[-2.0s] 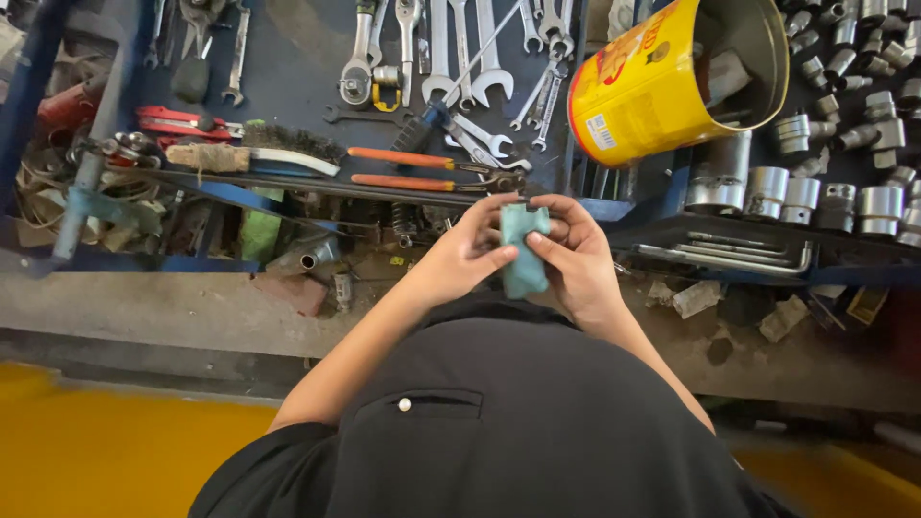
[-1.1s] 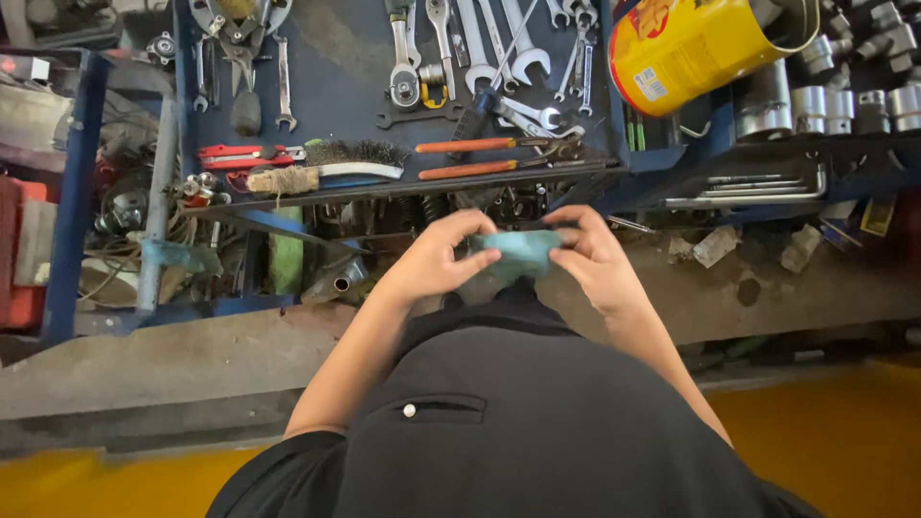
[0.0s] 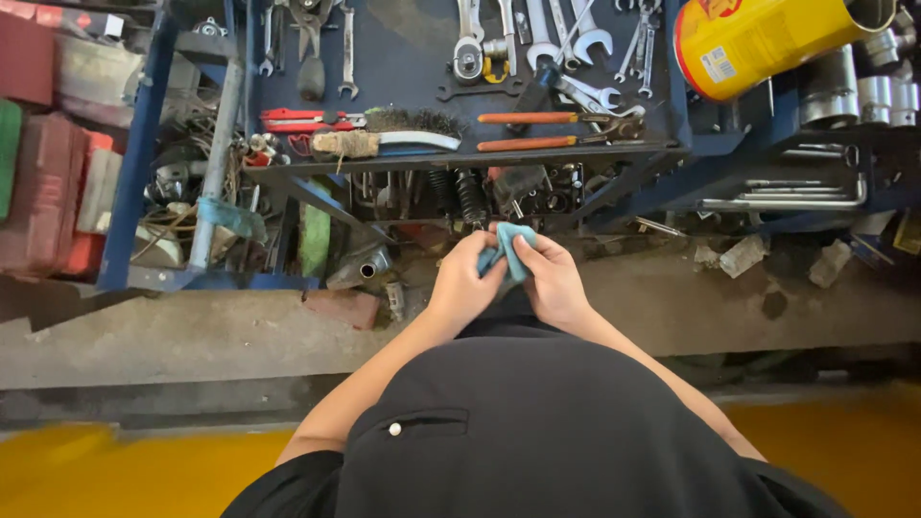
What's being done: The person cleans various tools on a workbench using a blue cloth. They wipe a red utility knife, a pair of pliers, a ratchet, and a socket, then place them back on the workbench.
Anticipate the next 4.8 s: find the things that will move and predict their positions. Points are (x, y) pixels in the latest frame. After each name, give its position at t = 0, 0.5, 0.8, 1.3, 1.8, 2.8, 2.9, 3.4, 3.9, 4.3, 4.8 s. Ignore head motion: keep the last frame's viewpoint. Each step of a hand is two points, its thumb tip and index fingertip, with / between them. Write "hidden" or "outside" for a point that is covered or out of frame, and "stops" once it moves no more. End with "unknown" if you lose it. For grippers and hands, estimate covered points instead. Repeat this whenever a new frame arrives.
light blue cloth: (508, 249) (565, 238) (612, 228) (614, 220) (591, 196) (602, 183) (575, 187) (559, 202) (577, 208) (579, 195) (569, 198)
orange-handled pliers: (568, 129) (568, 129) (568, 129) (534, 147) (509, 138) (528, 164) (532, 167) (531, 206) (540, 198) (546, 191) (548, 187)
left hand: (509, 262)/(500, 246) (542, 282)/(550, 261) (522, 169)/(521, 136) (491, 165)/(492, 149) (471, 178)/(461, 154) (501, 198)/(500, 195) (508, 212)/(499, 200) (514, 244)/(503, 236) (529, 231)/(523, 232) (539, 222)/(530, 222) (542, 219)/(532, 221)
right hand: (521, 238)/(502, 228) (567, 234)/(557, 233) (609, 229)/(603, 224) (616, 222)/(605, 217) (582, 205)/(582, 182) (588, 196)/(591, 185) (574, 205)/(575, 193) (566, 237)/(561, 221) (587, 232)/(587, 220) (586, 225)/(583, 212) (589, 222)/(581, 205)

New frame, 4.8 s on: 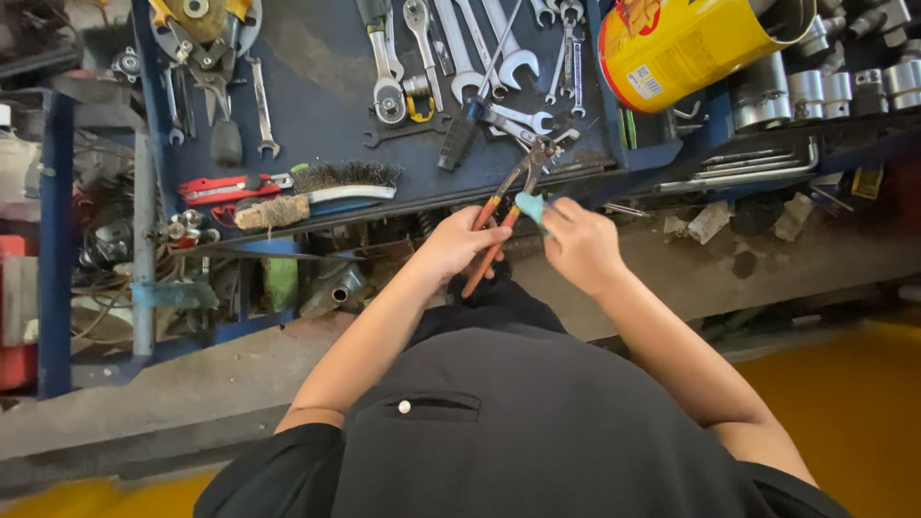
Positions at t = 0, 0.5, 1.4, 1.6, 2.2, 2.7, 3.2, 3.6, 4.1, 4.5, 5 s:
light blue cloth: (531, 207) (536, 187) (535, 187) (531, 188) (503, 177) (499, 194) (482, 209) (814, 163) (660, 178) (584, 186) (520, 192)
orange-handled pliers: (504, 206) (506, 203) (510, 202) (510, 199) (486, 212) (481, 219) stops
left hand: (507, 231)/(498, 233) (509, 225)/(500, 231) (510, 225)/(503, 227) (508, 223)/(500, 227) (484, 236)/(483, 235) (480, 240)/(479, 239) (474, 243)/(470, 243) (470, 245)/(468, 241) (471, 246)/(469, 238) (470, 247)/(466, 242) (476, 251)/(473, 246)
right hand: (553, 229)/(543, 213) (560, 217)/(550, 201) (556, 211)/(547, 196) (553, 209)/(546, 197) (521, 208)/(512, 192) (516, 220)/(505, 207) (506, 229)/(498, 220) (635, 205)/(648, 182) (657, 203)/(653, 178) (656, 208)/(637, 187) (535, 215)/(530, 200)

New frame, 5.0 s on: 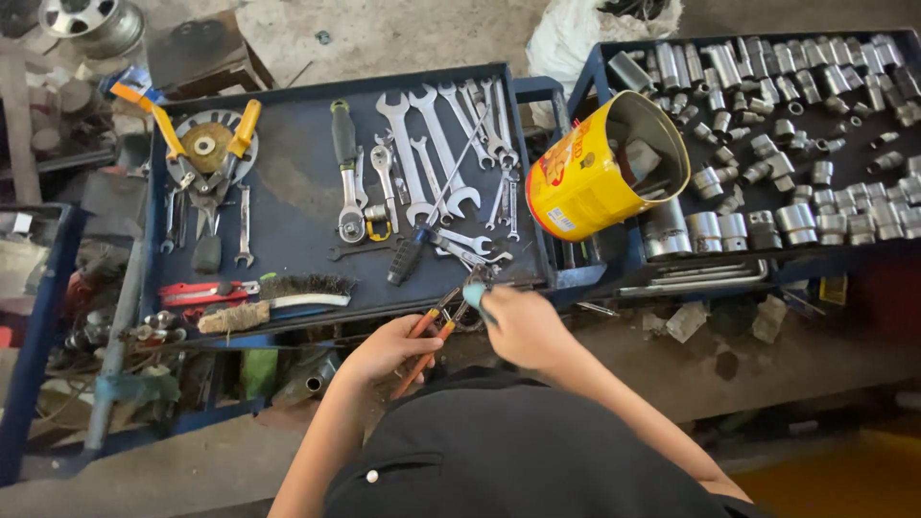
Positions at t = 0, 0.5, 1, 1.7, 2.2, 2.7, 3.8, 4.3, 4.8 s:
light blue cloth: (475, 295) (473, 296) (488, 285) (506, 278) (511, 281) (501, 287) (482, 280) (478, 292) (507, 274)
orange-handled pliers: (442, 318) (451, 314) (462, 306) (467, 299) stops
left hand: (441, 346)/(441, 340) (449, 338)/(447, 332) (459, 329)/(456, 324) (464, 325)/(458, 319) (463, 324)/(460, 317) (461, 323)/(458, 316) (458, 321)/(457, 314) stops
right hand: (489, 315)/(484, 302) (490, 326)/(486, 311) (500, 316)/(490, 294) (522, 304)/(518, 290) (517, 305)/(518, 296) (501, 308)/(505, 308) (477, 309)/(483, 292) (489, 317)/(488, 305) (508, 289)/(508, 281)

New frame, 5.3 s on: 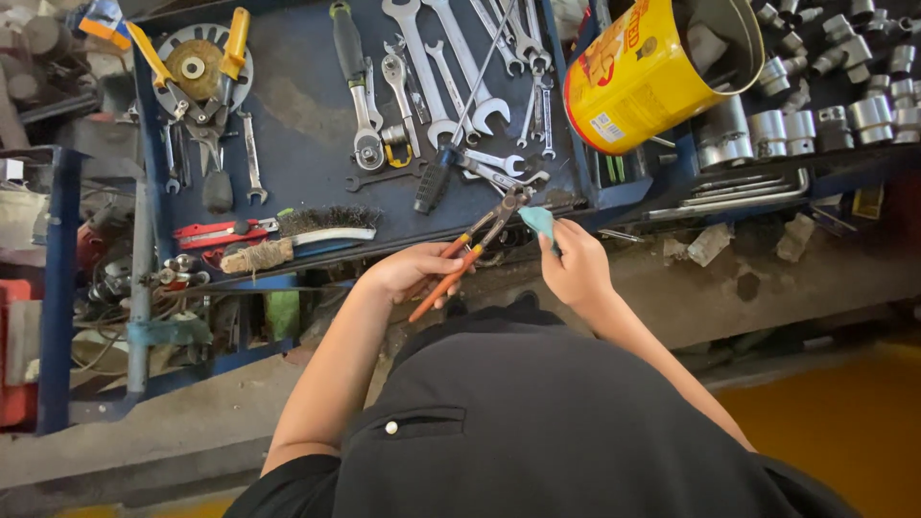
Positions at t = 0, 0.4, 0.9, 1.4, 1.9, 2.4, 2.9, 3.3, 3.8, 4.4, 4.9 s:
light blue cloth: (538, 222) (583, 207) (540, 218) (505, 230) (487, 221) (467, 236) (468, 235) (502, 221) (510, 219) (489, 220) (497, 218)
left hand: (461, 263)/(471, 264) (464, 284)/(446, 269) (439, 275)/(423, 264) (459, 278)/(431, 258) (458, 277)/(438, 255) stops
right hand: (544, 235)/(541, 223) (577, 213)/(567, 197) (536, 231)/(533, 221) (514, 263)/(517, 255) (492, 248)/(501, 243) (475, 264)/(482, 260) (476, 260)/(482, 257) (507, 246)/(515, 245) (511, 245)/(523, 247) (499, 251)/(504, 249) (517, 242)/(513, 232)

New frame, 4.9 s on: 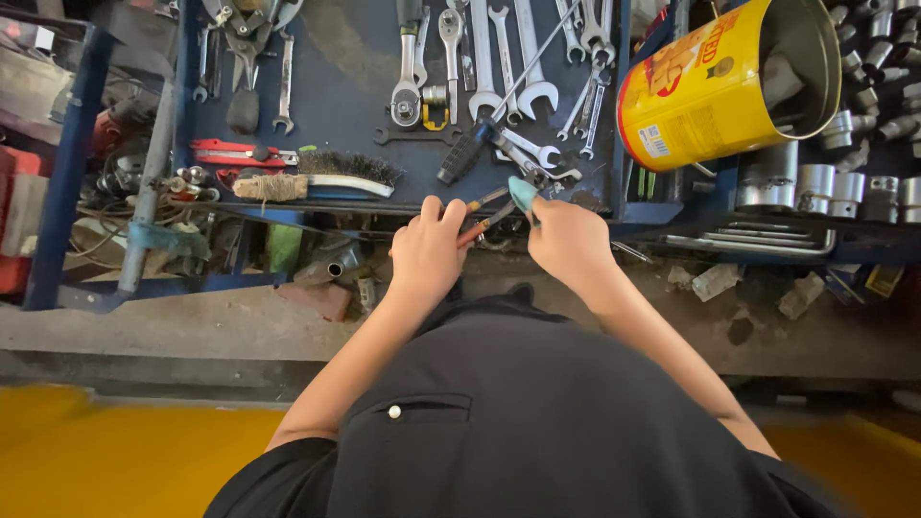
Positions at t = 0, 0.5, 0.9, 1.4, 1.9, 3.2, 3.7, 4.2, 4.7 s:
light blue cloth: (522, 194) (544, 193) (544, 191) (536, 188) (554, 207) (440, 259) (405, 252) (372, 258) (363, 266)
orange-handled pliers: (479, 216) (479, 215) (484, 217) (483, 218) (485, 218) (389, 247) (387, 297) (382, 310) (384, 313)
left hand: (467, 241)/(460, 215) (462, 243)/(461, 211) (463, 241)/(464, 212) (470, 236)/(464, 215) (467, 242)/(466, 213) (353, 271)/(417, 264) (358, 326)/(410, 312) (366, 340)/(410, 320) (373, 346)/(404, 323)
right hand: (538, 223)/(535, 212) (550, 223)/(552, 214) (553, 226)/(554, 212) (546, 217)/(551, 213) (560, 235)/(564, 227) (448, 278)/(454, 277) (427, 263)/(410, 263) (401, 258)/(358, 271) (389, 265)/(362, 280)

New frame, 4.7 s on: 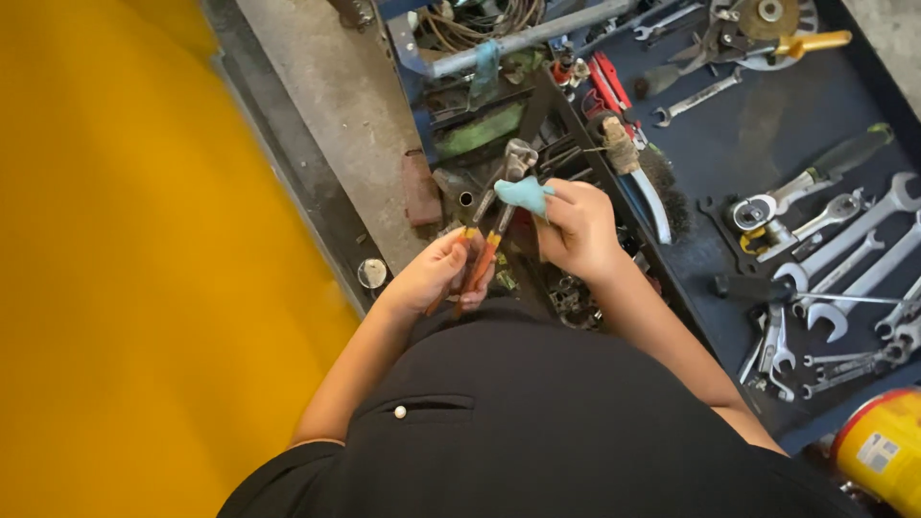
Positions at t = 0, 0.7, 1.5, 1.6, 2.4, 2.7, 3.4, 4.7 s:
light blue cloth: (524, 194) (503, 200) (524, 190) (519, 193) (529, 216) (551, 201) (623, 311) (644, 194)
orange-handled pliers: (484, 235) (471, 226) (482, 231) (480, 230) (492, 218) (516, 219) (566, 228) (680, 184)
left hand: (455, 244)/(480, 256) (444, 231)/(470, 249) (453, 234)/(473, 256) (454, 232)/(475, 254) (490, 238)/(490, 237) (514, 245)/(494, 236) (531, 222)/(566, 200) (562, 220)/(575, 204)
right hand: (534, 216)/(513, 201) (523, 218)/(511, 209) (537, 214)/(513, 195) (530, 215)/(511, 199) (540, 251)/(526, 230) (558, 241)/(554, 225) (611, 310)/(612, 299) (666, 203)/(645, 195)

